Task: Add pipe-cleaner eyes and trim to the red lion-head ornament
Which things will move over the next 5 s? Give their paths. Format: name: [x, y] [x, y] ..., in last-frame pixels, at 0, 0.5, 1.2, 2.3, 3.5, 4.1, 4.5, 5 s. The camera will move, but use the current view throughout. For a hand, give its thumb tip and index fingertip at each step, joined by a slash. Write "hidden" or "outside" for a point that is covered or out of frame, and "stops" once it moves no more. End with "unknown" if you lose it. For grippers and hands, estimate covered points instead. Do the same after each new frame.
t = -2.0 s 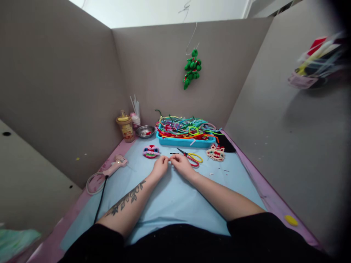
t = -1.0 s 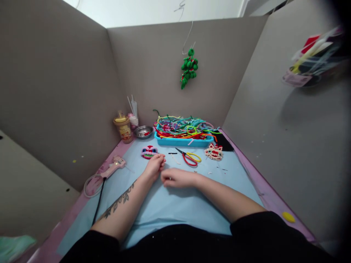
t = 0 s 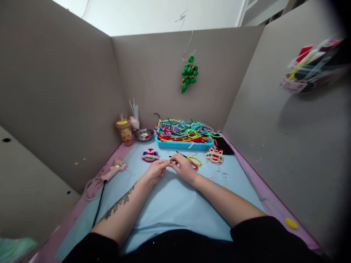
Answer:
small white pipe-cleaner piece: [169, 163] [169, 162] [170, 163] [170, 162] hidden [174, 164] [167, 169] [168, 171]
left hand: [171, 162]/[170, 164] [171, 161]/[169, 164] [172, 162]/[171, 166] [172, 160]/[170, 165] [170, 160]/[169, 164] [163, 159]/[169, 159] [163, 158]/[172, 160] [167, 161]/[172, 162]
right hand: [170, 164]/[170, 163] [171, 163]/[171, 165] [172, 164]/[172, 166] [171, 161]/[173, 164] [169, 162]/[168, 163] [174, 157]/[175, 158] [169, 166]/[165, 166] [169, 167]/[167, 169]

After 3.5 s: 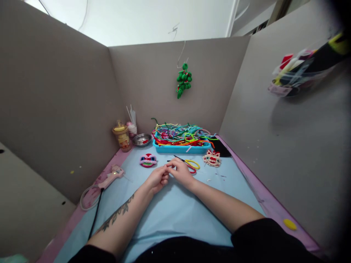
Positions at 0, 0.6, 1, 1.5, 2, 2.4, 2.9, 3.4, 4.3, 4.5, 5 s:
small white pipe-cleaner piece: hidden [173, 169] [165, 175] [167, 176] [166, 175] [165, 174] [168, 167] stops
right hand: [167, 167]/[166, 168] [172, 161]/[173, 163] [167, 171]/[163, 171] [168, 172]/[165, 174] [168, 167]/[165, 167] [172, 161]/[172, 160] [168, 167]/[171, 168] stops

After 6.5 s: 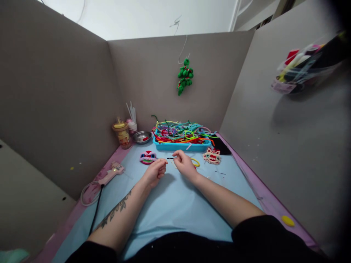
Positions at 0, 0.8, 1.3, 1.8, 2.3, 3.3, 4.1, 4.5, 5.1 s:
right hand: [175, 159]/[173, 157] [170, 161]/[170, 164] [168, 161]/[168, 165] [168, 161]/[169, 165] [170, 162]/[170, 165] [172, 160]/[168, 160] [169, 163]/[167, 165] [169, 164]/[168, 167] [170, 162]/[171, 165]

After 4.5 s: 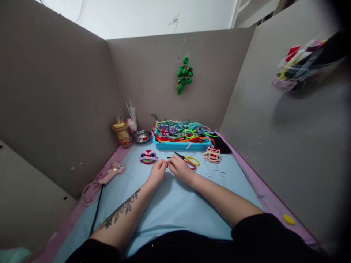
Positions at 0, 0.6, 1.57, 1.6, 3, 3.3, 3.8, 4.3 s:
left hand: [168, 161]/[166, 168] [170, 162]/[168, 160] [168, 159]/[166, 163] [167, 158]/[166, 163] [166, 158]/[169, 164] [157, 158]/[163, 160] stops
right hand: [169, 164]/[168, 167] [170, 162]/[171, 164] [170, 163]/[171, 166] [171, 162]/[171, 166] [175, 159]/[172, 158] [173, 161]/[170, 158] [171, 162]/[173, 158] [166, 166]/[167, 167]

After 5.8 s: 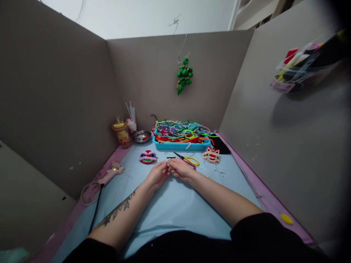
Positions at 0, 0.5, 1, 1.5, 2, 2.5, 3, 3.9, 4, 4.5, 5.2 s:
left hand: [169, 162]/[169, 164] [162, 162]/[161, 161] [169, 162]/[168, 162] [167, 160]/[166, 162] [167, 162]/[167, 164] [166, 164]/[168, 167] stops
right hand: [166, 160]/[170, 165] [168, 157]/[171, 162] [167, 158]/[171, 164] [167, 159]/[169, 163] [168, 163]/[170, 165] [169, 166]/[170, 169] [169, 168]/[171, 170] [169, 167]/[171, 171] [169, 167]/[171, 170] [173, 160]/[175, 165] [169, 165]/[172, 169]

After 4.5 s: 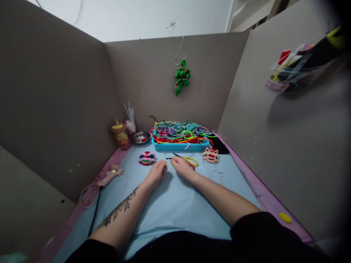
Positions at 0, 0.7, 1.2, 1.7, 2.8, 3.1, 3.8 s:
right hand: [172, 161]/[174, 166] [168, 166]/[171, 170] [167, 164]/[169, 169] [168, 166]/[171, 170] [167, 165]/[171, 170] [167, 166]/[170, 170] [168, 164]/[167, 165]

